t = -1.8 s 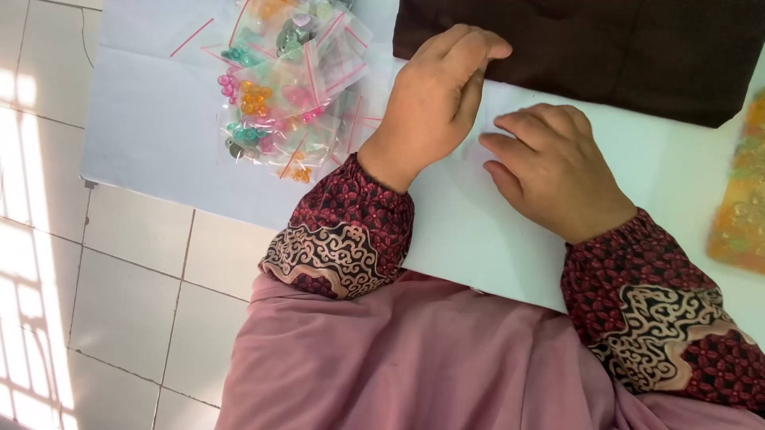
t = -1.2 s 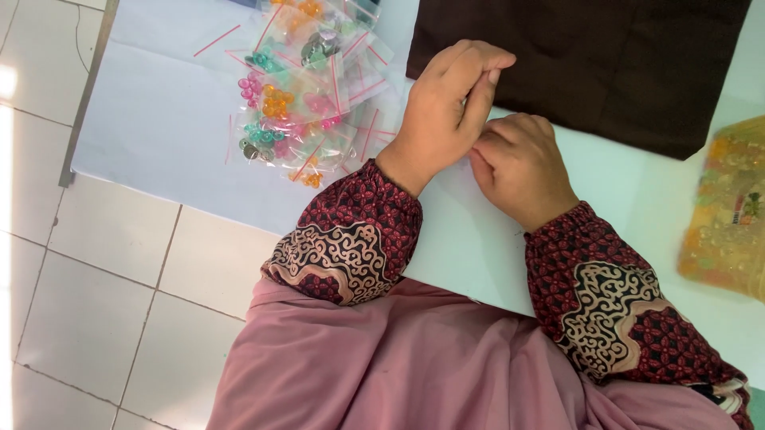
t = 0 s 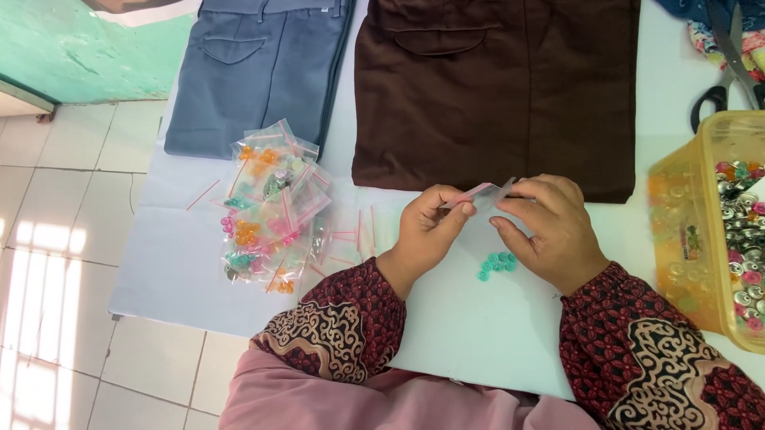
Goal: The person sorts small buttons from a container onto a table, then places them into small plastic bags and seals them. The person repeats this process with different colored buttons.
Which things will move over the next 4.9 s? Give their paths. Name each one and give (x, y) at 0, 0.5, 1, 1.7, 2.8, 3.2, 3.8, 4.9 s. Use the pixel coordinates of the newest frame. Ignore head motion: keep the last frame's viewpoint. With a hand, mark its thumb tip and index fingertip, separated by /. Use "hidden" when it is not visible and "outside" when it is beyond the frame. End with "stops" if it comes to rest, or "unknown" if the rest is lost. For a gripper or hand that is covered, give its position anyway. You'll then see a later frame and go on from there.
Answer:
small clear zip bag: (484, 197) (484, 206) (478, 202) (475, 191) (481, 198) (482, 194) (467, 193) (487, 228)
left hand: (468, 204)/(470, 203) (474, 218)/(475, 218) (490, 231)/(486, 227) (482, 219)/(485, 221) (478, 219)/(486, 223) (481, 223)/(483, 228) (481, 226)/(479, 232) (495, 238)/(494, 202)
right hand: (494, 216)/(499, 206) (501, 223)/(496, 220) (511, 213)/(502, 217) (503, 220)/(492, 229) (490, 226)/(491, 229) (495, 225)/(495, 225) (500, 225)/(497, 236) (508, 220)/(517, 232)

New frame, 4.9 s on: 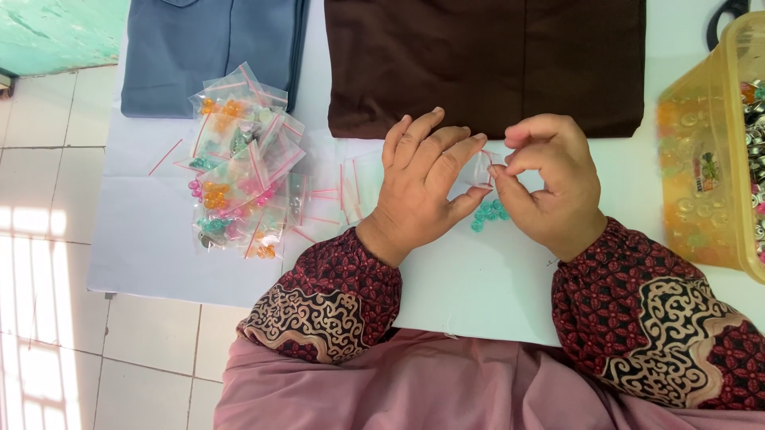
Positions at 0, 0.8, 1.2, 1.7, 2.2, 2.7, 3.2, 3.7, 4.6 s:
small clear zip bag: (476, 170) (436, 138) (439, 146) (470, 171) (429, 150) (473, 178) (408, 125) (463, 164) (409, 122)
teal button: hidden (507, 201) (512, 186) (466, 173) (452, 162) (442, 152) (432, 142) hidden hidden
teal button: (498, 206) (498, 206) (498, 206) (498, 206) (499, 206) (504, 179) (428, 133) hidden hidden
teal button: (486, 206) (486, 206) (486, 206) (486, 206) (486, 206) (486, 206) (486, 206) (485, 205) (430, 141)
left hand: (486, 182)/(483, 138) (449, 154)/(429, 111) (461, 163)/(437, 115) (493, 195)/(474, 135) (396, 152)/(418, 99) (493, 194)/(482, 142) (391, 126)/(392, 84) (479, 180)/(464, 131) (399, 123)/(395, 82)
right hand: (499, 157)/(510, 170) (517, 207)/(498, 207) (512, 192)/(501, 191) (515, 167)/(518, 166) (500, 214)/(507, 220) (505, 185)/(511, 171) (491, 207)/(489, 200) (491, 211)/(481, 202) (507, 206)/(498, 185)

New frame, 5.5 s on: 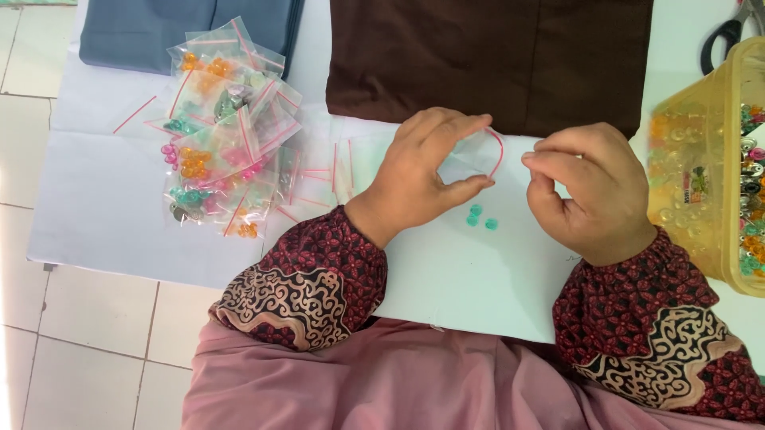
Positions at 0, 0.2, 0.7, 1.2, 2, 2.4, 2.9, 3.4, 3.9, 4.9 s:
small clear zip bag: (475, 155) (485, 171) (415, 107) (427, 130) (457, 129) (414, 101) (423, 108) (479, 163) (435, 107) (486, 160)
teal button: hidden (517, 163) (445, 114) (444, 151) hidden hidden hidden hidden hidden hidden
teal button: (491, 223) (491, 223) (493, 219) (496, 215) (458, 142) hidden hidden hidden hidden hidden
teal button: (476, 209) (476, 209) (476, 209) (476, 209) (476, 209) (476, 209) (496, 191) (525, 166) hidden hidden
left hand: (492, 180)/(485, 121) (500, 194)/(502, 142) (397, 125)/(394, 49) (379, 137)/(426, 66) (472, 160)/(465, 96) (399, 107)/(407, 52) (424, 120)/(426, 63) (495, 190)/(498, 131) (444, 119)/(427, 59) (491, 182)/(501, 125)
right hand: (544, 156)/(530, 158) (525, 170)/(510, 173) (483, 223)/(488, 200) (495, 225)/(504, 224) (531, 163)/(539, 145) (481, 214)/(458, 200) (487, 210)/(476, 220) (536, 176)/(522, 176) (476, 215)/(474, 194) (530, 170)/(509, 165)

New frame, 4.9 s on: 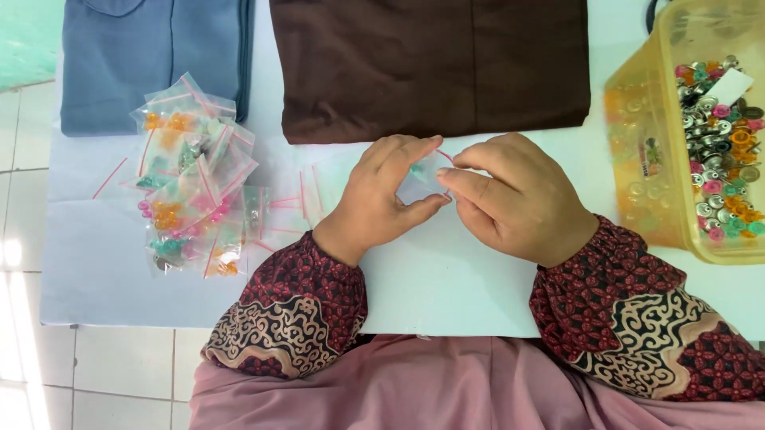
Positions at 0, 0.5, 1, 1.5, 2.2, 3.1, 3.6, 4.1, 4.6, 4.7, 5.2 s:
small clear zip bag: (429, 174) (420, 165) (460, 134) (457, 142) (464, 142) (459, 163) (438, 241) (202, 176) (203, 167) stops
left hand: (446, 191)/(439, 138) (443, 193)/(425, 134) (436, 184)/(433, 140) (443, 194)/(440, 152) (439, 193)/(444, 150) (404, 193)/(431, 188) (412, 277)/(401, 250) (135, 208)/(140, 212) (88, 287)/(131, 251) (146, 336)/(177, 300) (436, 360)/(432, 313)
right hand: (466, 179)/(443, 178) (447, 175)/(448, 174) (489, 136)/(489, 136) (483, 132)/(486, 128) (491, 126)/(496, 124) (464, 166)/(476, 163) (430, 249)/(432, 248) (187, 197)/(181, 194) (230, 194)/(219, 190) (269, 194)/(261, 191) (452, 327)/(443, 306)

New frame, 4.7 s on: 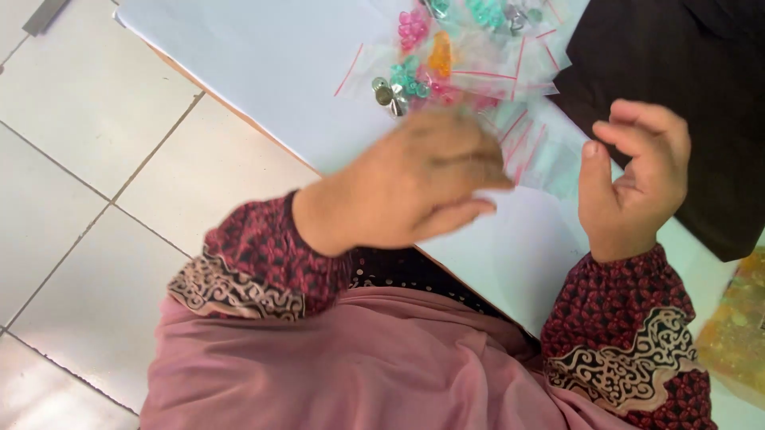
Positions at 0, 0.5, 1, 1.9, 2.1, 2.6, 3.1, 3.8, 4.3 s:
left hand: (492, 210)/(507, 185) (528, 359)/(553, 321) outside/(650, 414) outside outside outside outside outside outside
right hand: (598, 137)/(599, 128) (562, 342)/(571, 323) (658, 409)/(650, 408) outside outside outside outside outside outside

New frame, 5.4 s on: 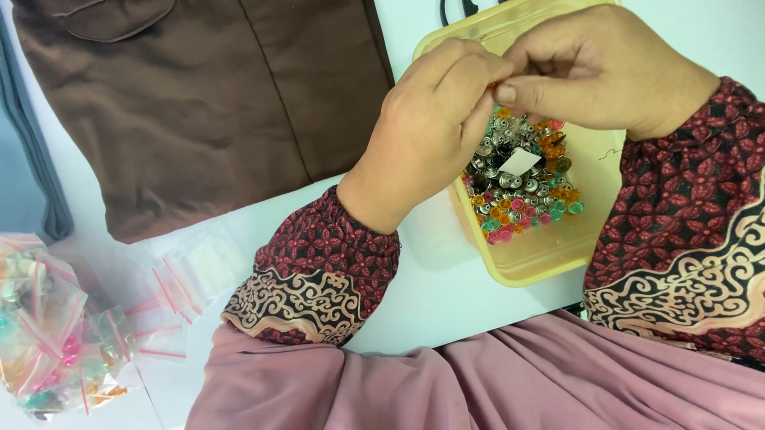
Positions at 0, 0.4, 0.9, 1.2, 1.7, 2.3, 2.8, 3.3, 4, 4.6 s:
bunch of orange buttons: (493, 87) hidden hidden hidden hidden (509, 69) (508, 64) (509, 66) (360, 271) (333, 258)
left hand: (486, 81)/(507, 67) (494, 79)/(515, 65) (504, 85)/(516, 76) (504, 83)/(517, 76) (503, 76)/(517, 66) (499, 75)/(518, 49) (498, 70)/(515, 43) (499, 72)/(517, 48) (348, 265)/(354, 265) (327, 263)/(321, 250)
right hand: (501, 96)/(495, 97) (528, 107)/(525, 119) (525, 101)/(523, 114) (522, 104)/(523, 118) (521, 75)/(505, 64) (510, 74)/(527, 45) (512, 100)/(509, 113) (512, 85)/(511, 87) (464, 246)/(478, 245) (332, 262)/(329, 259)

